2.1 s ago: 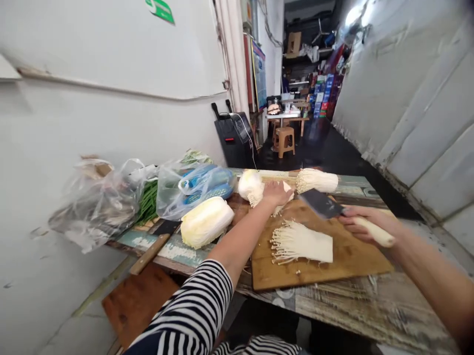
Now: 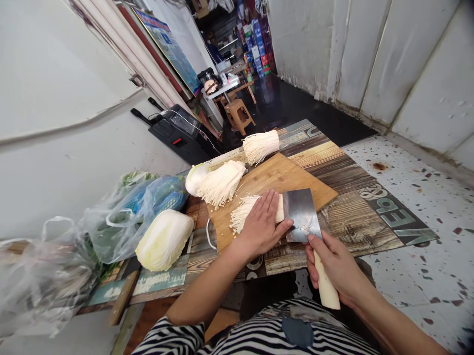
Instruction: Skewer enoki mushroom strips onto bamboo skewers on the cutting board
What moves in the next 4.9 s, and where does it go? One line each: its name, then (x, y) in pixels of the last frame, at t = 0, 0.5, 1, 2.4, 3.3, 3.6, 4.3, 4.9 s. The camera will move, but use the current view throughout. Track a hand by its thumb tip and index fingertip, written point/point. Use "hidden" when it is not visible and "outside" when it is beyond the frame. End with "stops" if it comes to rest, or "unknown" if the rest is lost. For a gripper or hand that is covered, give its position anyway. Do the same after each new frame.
cleaver with pale handle: (308, 232) (308, 231) (300, 231) (278, 237) (235, 175) (276, 164) (308, 231) (308, 233)
enoki mushroom slice: hidden hidden hidden (257, 203) (221, 183) (229, 177) (223, 182) (223, 182)
left hand: (291, 221)/(278, 195) (291, 220)/(278, 195) (292, 219)/(277, 194) (277, 215)/(267, 186) (230, 162)/(224, 158) (238, 166)/(225, 160) (288, 220)/(278, 197) (289, 221)/(277, 198)
right hand: (304, 233)/(312, 247) (302, 232)/(310, 245) (292, 231)/(299, 236) (268, 246)/(275, 240) (225, 170)/(227, 177) (271, 170)/(281, 170) (305, 229)/(313, 238) (304, 230)/(310, 240)

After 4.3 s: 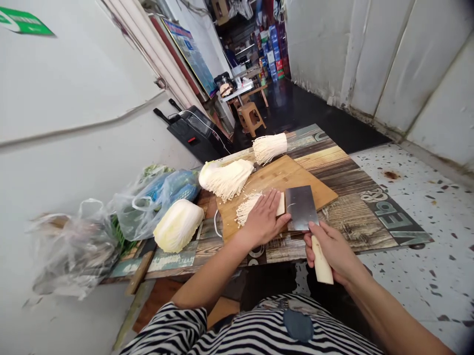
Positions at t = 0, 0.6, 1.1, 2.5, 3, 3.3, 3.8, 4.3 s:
cleaver with pale handle: (307, 224) (306, 226) (307, 227) (302, 228) (291, 218) (289, 223) (283, 224) (284, 232)
left hand: (290, 215)/(282, 194) (290, 215)/(281, 195) (290, 216)/(281, 195) (290, 218)/(281, 195) (287, 214)/(280, 195) (286, 214)/(278, 195) (283, 213)/(276, 195) (280, 211)/(277, 192)
right hand: (304, 221)/(311, 231) (303, 223)/(308, 233) (303, 226)/(308, 235) (296, 228)/(299, 234) (285, 224)/(288, 227) (279, 228)/(285, 231) (273, 234)/(279, 234) (275, 236)/(283, 237)

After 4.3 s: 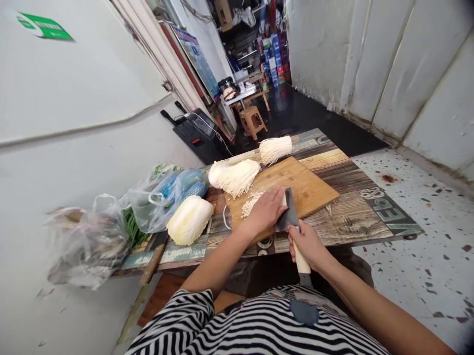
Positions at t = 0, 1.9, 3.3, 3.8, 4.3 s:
cleaver with pale handle: (292, 224) (345, 201) (327, 162) (319, 161) (309, 161)
flat enoki mushroom slab: (261, 203) (261, 203) (270, 204) (268, 203) (261, 186)
left hand: (287, 206)/(284, 189) (199, 160)/(199, 150) (279, 215)/(280, 198) (278, 208)/(278, 206) (257, 180)/(263, 182)
right hand: (284, 227)/(291, 229) (338, 203)/(350, 211) (334, 171)/(329, 164) unknown

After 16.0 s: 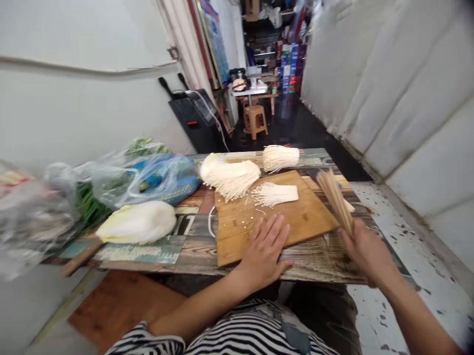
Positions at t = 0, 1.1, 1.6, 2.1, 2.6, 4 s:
flat enoki mushroom slab: (276, 193) (276, 193) (276, 193) (276, 193) (265, 201) (272, 203)
bundle of bamboo skewers: (337, 204) (312, 200) (317, 210) stops
single bamboo skewer: hidden hidden hidden hidden (344, 260) (300, 231)
left hand: (295, 264)/(291, 225) (247, 256)/(252, 234) (245, 256)/(251, 235) (244, 256)/(253, 236) (277, 210)/(282, 195) (281, 212)/(283, 198)
right hand: (345, 232)/(348, 233) (315, 212)/(322, 209) (339, 225)/(339, 225) (341, 224)/(345, 225) (351, 274)/(348, 268) (317, 265)/(310, 250)

